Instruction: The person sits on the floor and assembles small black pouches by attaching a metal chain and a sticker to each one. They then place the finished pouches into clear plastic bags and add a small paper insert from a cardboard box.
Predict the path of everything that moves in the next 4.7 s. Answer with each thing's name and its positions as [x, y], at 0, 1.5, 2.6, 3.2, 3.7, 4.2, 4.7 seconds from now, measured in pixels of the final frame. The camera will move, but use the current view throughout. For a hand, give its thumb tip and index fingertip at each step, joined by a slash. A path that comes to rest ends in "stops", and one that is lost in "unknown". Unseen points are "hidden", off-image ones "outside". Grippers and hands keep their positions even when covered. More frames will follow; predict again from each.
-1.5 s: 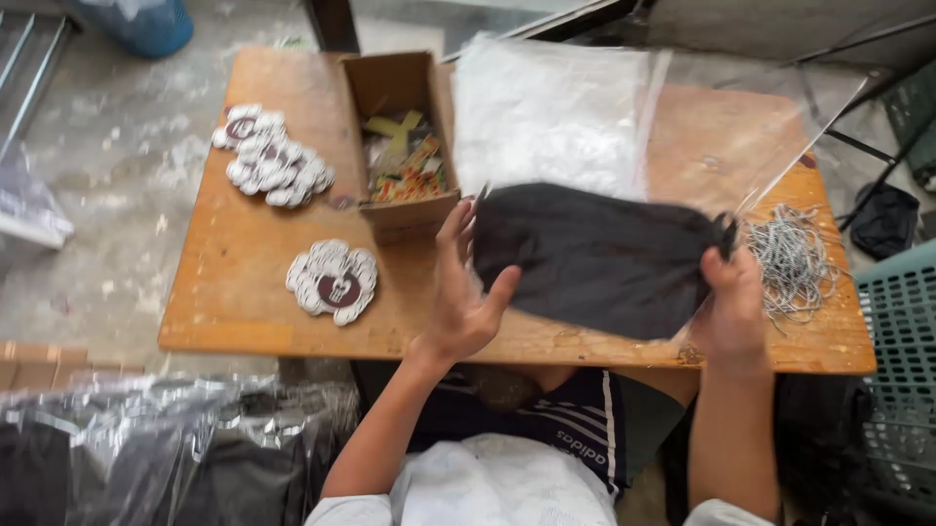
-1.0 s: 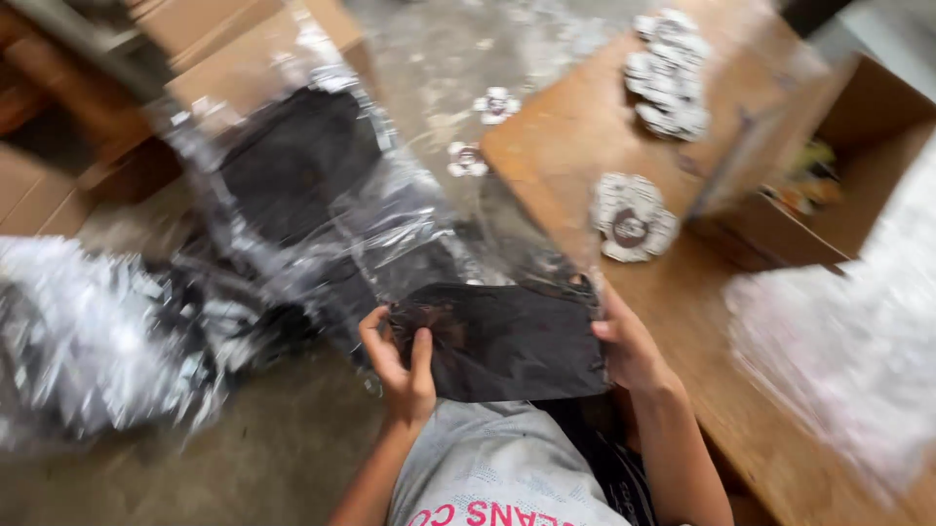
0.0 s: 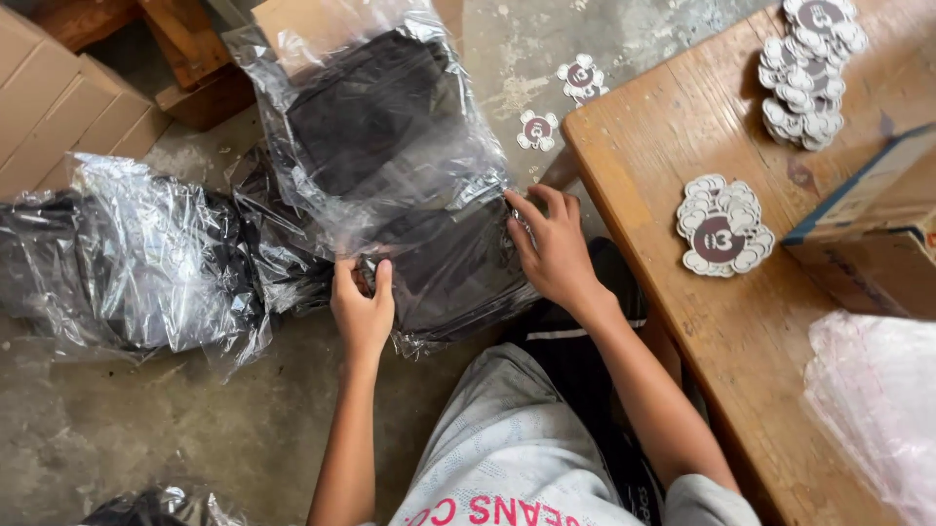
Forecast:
black pouch wrapped in clear plastic: [446, 270] hidden [478, 303] stops
black pouch with white printed patch: hidden outside [887, 485] [925, 434] outside stops
left hand: [386, 260]/[364, 261] outside outside outside outside outside [884, 438]/[893, 452]
right hand: [512, 223]/[508, 196] outside outside outside outside outside outside

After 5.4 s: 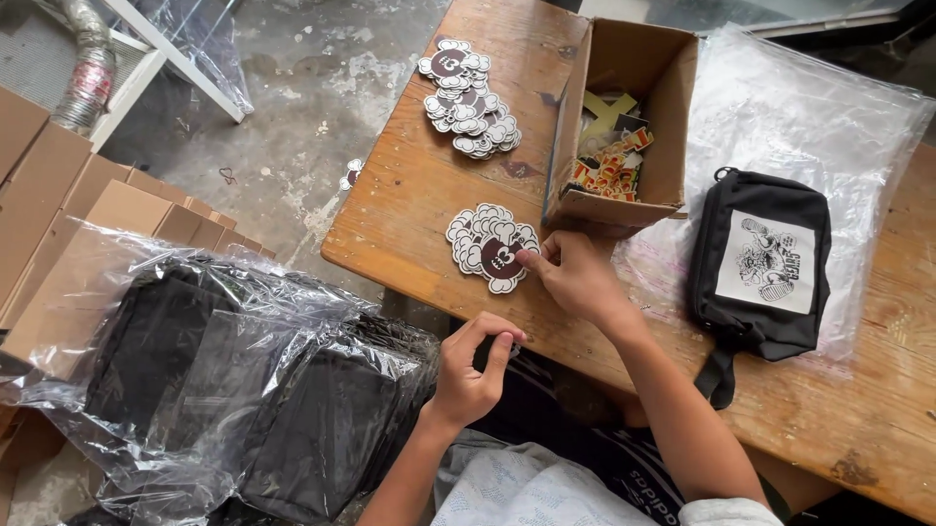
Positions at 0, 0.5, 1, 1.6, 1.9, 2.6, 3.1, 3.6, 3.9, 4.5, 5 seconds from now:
metal ball chain: [649, 293] [607, 283] outside [849, 267] [838, 269] [845, 285] [876, 281] [811, 319] [795, 325] [790, 328] [787, 317]
skull and crossbones sticker tag: [502, 256] [583, 298] [858, 243] [813, 254] [812, 266] [804, 282] [800, 283] [803, 329] [793, 332] [803, 333] [801, 325]
left hand: [508, 330]/[522, 339] [560, 304]/[552, 289] [850, 261]/[866, 246] [804, 267]/[833, 261] [797, 271]/[832, 265] [786, 269]/[819, 273] [767, 273]/[806, 276] [740, 335]/[797, 340] [738, 327]/[793, 340] [777, 315]/[780, 317] [776, 313]/[763, 318]
right hand: [520, 256]/[542, 270] [611, 290]/[597, 289] outside/[932, 231] [850, 268]/[855, 269] [845, 272]/[847, 276] [853, 290]/[840, 280] [916, 264]/[909, 261] [824, 333]/[825, 323] [802, 348]/[800, 338] [806, 347]/[805, 349] [798, 327]/[802, 330]

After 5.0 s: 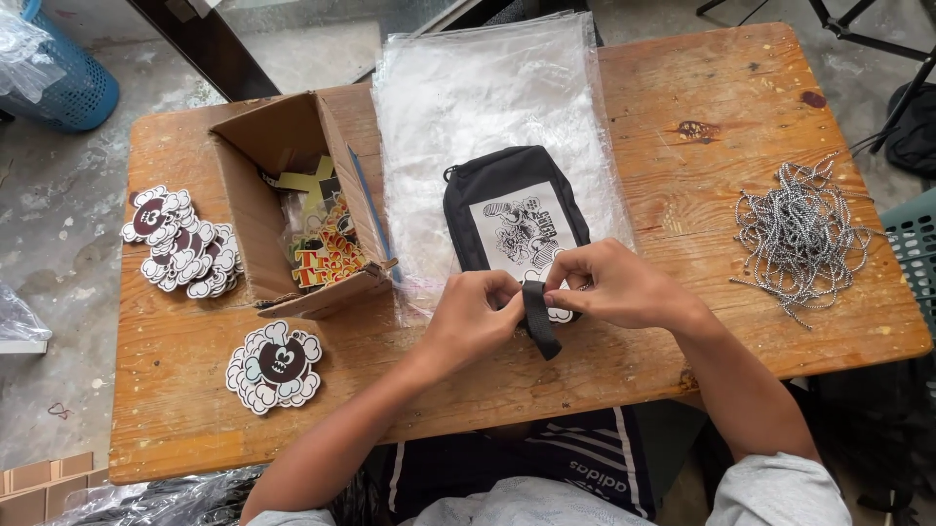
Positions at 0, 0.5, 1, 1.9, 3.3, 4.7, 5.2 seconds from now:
metal ball chain: [538, 294] [554, 278] [556, 272] [531, 290] [526, 271] stops
skull and crossbones sticker tag: [553, 294] [557, 289] [547, 273] [540, 275] [539, 258] [542, 263] [534, 269]
left hand: [529, 294]/[527, 302] [517, 291]/[515, 301] [517, 273]/[515, 286] [510, 286]/[501, 297] [522, 268]/[526, 263] [522, 276]/[517, 264] [520, 274]/[535, 261]
right hand: [546, 301]/[553, 300] [571, 272]/[563, 277] [589, 258]/[566, 249] [561, 296]/[534, 292] [534, 249]/[529, 250] [530, 277]/[526, 281] [532, 267]/[529, 272]

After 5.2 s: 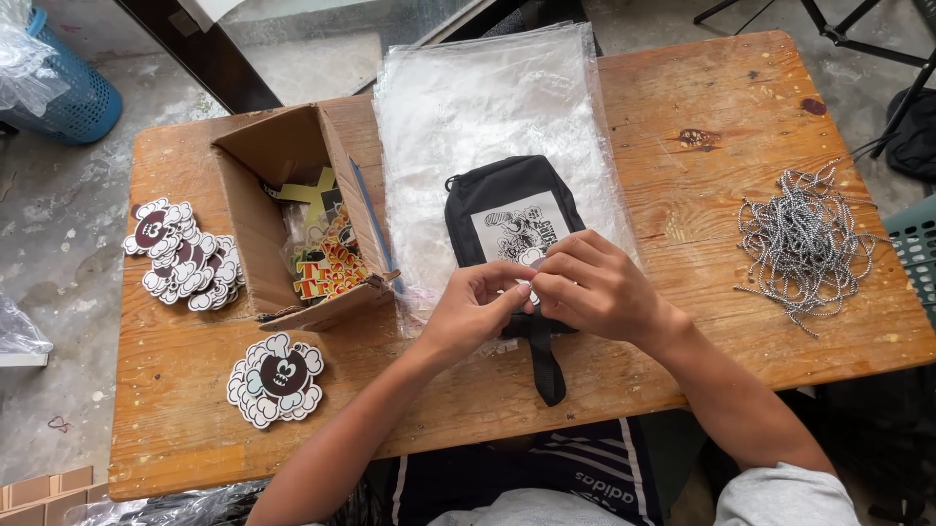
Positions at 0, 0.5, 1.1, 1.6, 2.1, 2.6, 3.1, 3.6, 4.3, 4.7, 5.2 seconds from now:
left hand: [526, 287]/[540, 274] [523, 279]/[524, 281] [532, 276]/[532, 285] [532, 286]/[533, 278] [517, 277]/[520, 282] [515, 281]/[516, 289] [518, 282]/[520, 289] [523, 272]/[526, 277] [524, 280]/[527, 281] [531, 290]/[527, 289] [506, 273]/[508, 272]
right hand: [538, 280]/[535, 285] [541, 275]/[537, 278] [541, 292]/[543, 294] [534, 274]/[531, 286] [527, 281]/[528, 280] [524, 281]/[524, 290] [530, 278]/[526, 278] [530, 275]/[524, 274] [539, 269]/[536, 276] [544, 270]/[545, 276] [568, 314]/[546, 283]

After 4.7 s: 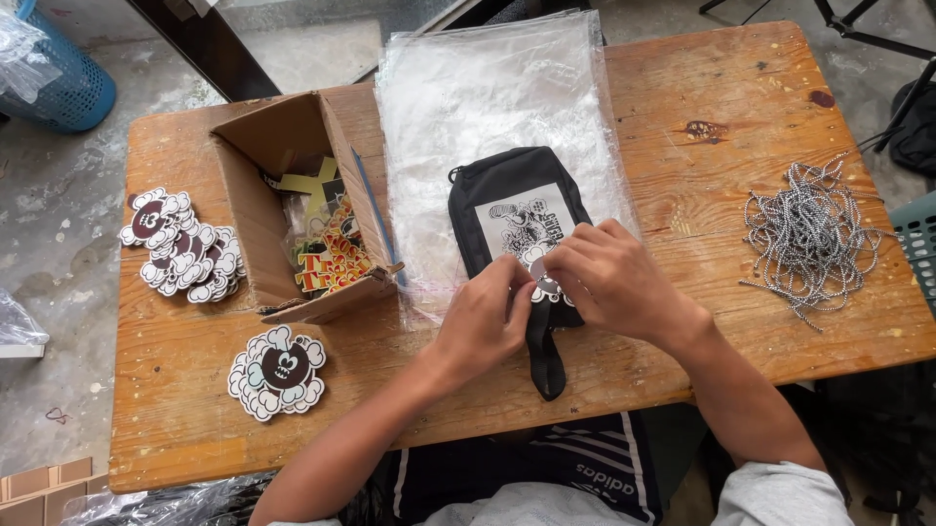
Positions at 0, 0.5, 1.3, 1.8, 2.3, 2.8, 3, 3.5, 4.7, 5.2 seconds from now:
black pouch with white printed patch: [522, 231] [522, 231] [527, 241] [528, 249] [571, 251] [656, 298] [645, 327] [679, 332] [649, 331] [574, 225]
metal ball chain: [537, 283] [534, 298] [545, 303] [545, 303] [595, 314] [675, 359] [674, 378] [706, 390] [683, 362] hidden
skull and crossbones sticker tag: [548, 273] [547, 270] [533, 261] [533, 261] [580, 263] [645, 310] [644, 342] [676, 348] [649, 336] [574, 237]
clear plastic bag: hidden hidden hidden [500, 199] [500, 199] [500, 199] [500, 199] [515, 211] [551, 225] [575, 256]
left hand: [535, 285]/[531, 284] [511, 269]/[512, 267] [515, 309]/[531, 292] [500, 262]/[448, 221] [552, 267]/[472, 221] [533, 273]/[516, 272] [501, 313]/[498, 291] [497, 278]/[498, 274] [545, 308]/[541, 305] [573, 325]/[576, 318]
right hand: [549, 265]/[550, 271] [572, 309]/[550, 279] [543, 342]/[544, 331] [580, 306]/[608, 302] [679, 306]/[690, 288] [702, 363]/[714, 343] [688, 377]/[704, 364] [717, 383]/[742, 371] [702, 367]/[711, 360] [605, 274]/[612, 262]

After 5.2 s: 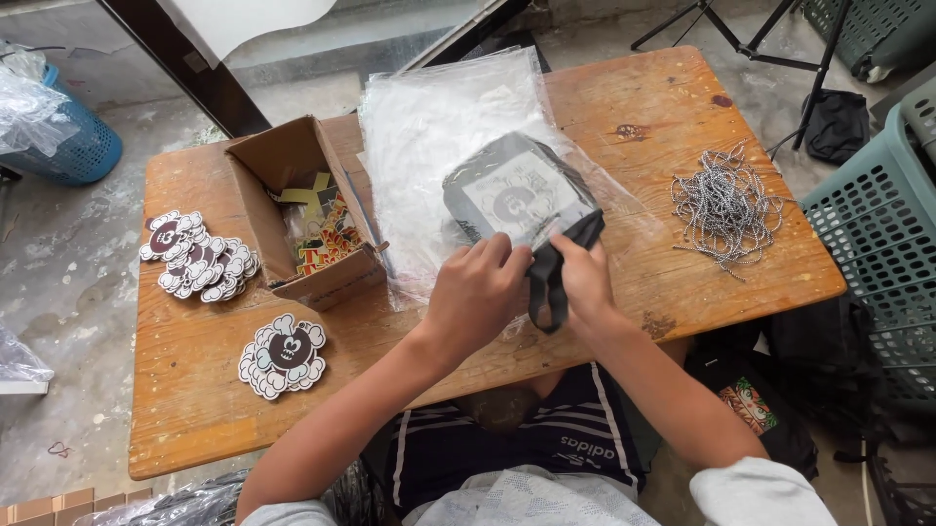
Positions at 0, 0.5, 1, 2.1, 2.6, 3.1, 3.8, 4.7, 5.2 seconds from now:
black pouch with white printed patch: [522, 205] [521, 180] [515, 170] stops
skull and crossbones sticker tag: [518, 206] [514, 164] [511, 172] hidden [509, 175] stops
clear plastic bag: [505, 197] [497, 195] [501, 193] [471, 192] [471, 192] [471, 192] [471, 192] [497, 195] [513, 197]
small paper insert: hidden hidden hidden hidden hidden hidden hidden [595, 266] [526, 267]
left hand: [520, 269]/[521, 261] [506, 291]/[491, 279] [443, 323]/[445, 290] [384, 289]/[338, 242] [405, 314]/[364, 281] [406, 320]/[363, 283] [408, 322]/[362, 285] [505, 324]/[487, 284] [502, 258]/[503, 251]
right hand: [546, 234]/[553, 228] [547, 188]/[530, 200] [534, 277]/[566, 233] [360, 202]/[360, 191] [295, 210]/[301, 210] [305, 227]/[314, 224] [274, 195]/[281, 192] [601, 325]/[599, 272] [525, 323]/[519, 280]

